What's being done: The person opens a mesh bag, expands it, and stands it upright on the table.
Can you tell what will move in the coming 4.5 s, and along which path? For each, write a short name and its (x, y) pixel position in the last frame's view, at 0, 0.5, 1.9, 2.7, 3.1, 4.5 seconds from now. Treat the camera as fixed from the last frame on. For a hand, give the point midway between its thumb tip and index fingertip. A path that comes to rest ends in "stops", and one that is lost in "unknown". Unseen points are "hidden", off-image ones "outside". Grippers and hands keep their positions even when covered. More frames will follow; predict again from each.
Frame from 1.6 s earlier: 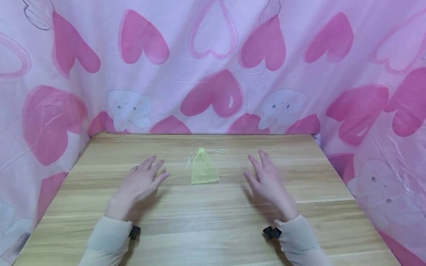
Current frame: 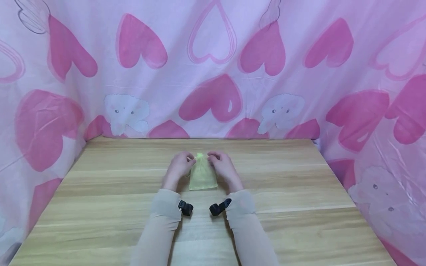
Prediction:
yellow mesh drawstring bag: (202, 174) (204, 176) (213, 162) (213, 160) (212, 159) (216, 157)
left hand: (195, 160) (197, 162) (208, 144) (205, 141) (202, 139) (212, 143)
right hand: (209, 156) (206, 159) (217, 144) (222, 142) (225, 141) (229, 139)

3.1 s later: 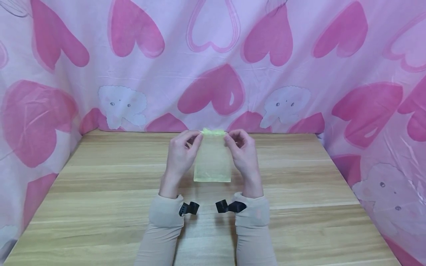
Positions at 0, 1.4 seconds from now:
left hand: (203, 135) (213, 140)

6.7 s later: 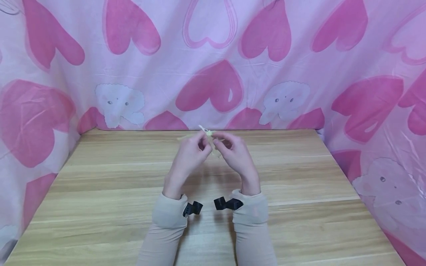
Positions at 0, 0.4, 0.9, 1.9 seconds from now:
yellow mesh drawstring bag: (212, 143) (213, 149) (214, 148) (215, 156)
right hand: (213, 137) (218, 138) (219, 139) (224, 145)

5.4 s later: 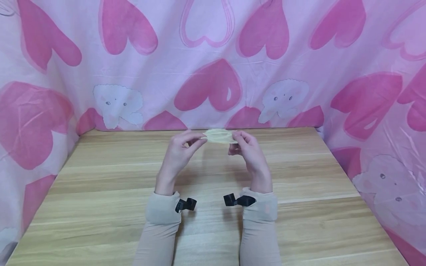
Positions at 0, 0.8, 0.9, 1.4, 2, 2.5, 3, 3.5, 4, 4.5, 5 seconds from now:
yellow mesh drawstring bag: (219, 137) (214, 145) (214, 144) (204, 140) (208, 142) (216, 150) (211, 155) (213, 149) (213, 148) (211, 142) (218, 134)
left hand: (206, 140) (200, 134) (204, 135) (208, 137) (213, 150) (215, 146) (215, 144) (211, 143) (211, 142) (209, 139) (220, 149)
right hand: (232, 137) (226, 135) (224, 134) (210, 142) (214, 142) (219, 143) (218, 148) (215, 145) (217, 144) (214, 146) (223, 140)

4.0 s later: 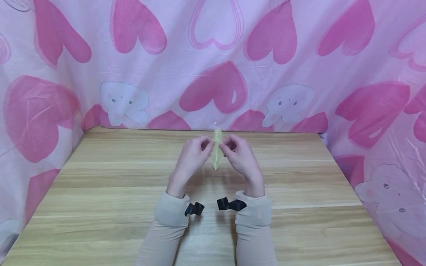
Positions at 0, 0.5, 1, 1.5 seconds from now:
yellow mesh drawstring bag: (217, 150) (216, 144) (222, 136) (222, 133)
left hand: (215, 143) (214, 141) (224, 151) (214, 144)

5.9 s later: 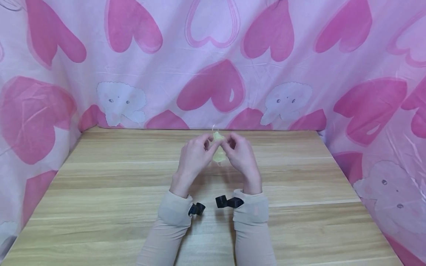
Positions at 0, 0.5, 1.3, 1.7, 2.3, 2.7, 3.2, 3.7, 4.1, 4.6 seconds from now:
yellow mesh drawstring bag: (218, 148) (218, 148) (213, 137) (217, 139) (214, 140) (214, 135) (219, 139) (218, 139) (216, 136) (222, 142)
left hand: (218, 141) (212, 143) (206, 137) (209, 138) (209, 134) (209, 133) (216, 139) (213, 137) (210, 136) (216, 140)
right hand: (222, 143) (224, 145) (217, 151) (224, 150) (222, 146) (222, 141) (231, 140) (232, 141) (229, 136) (233, 139)

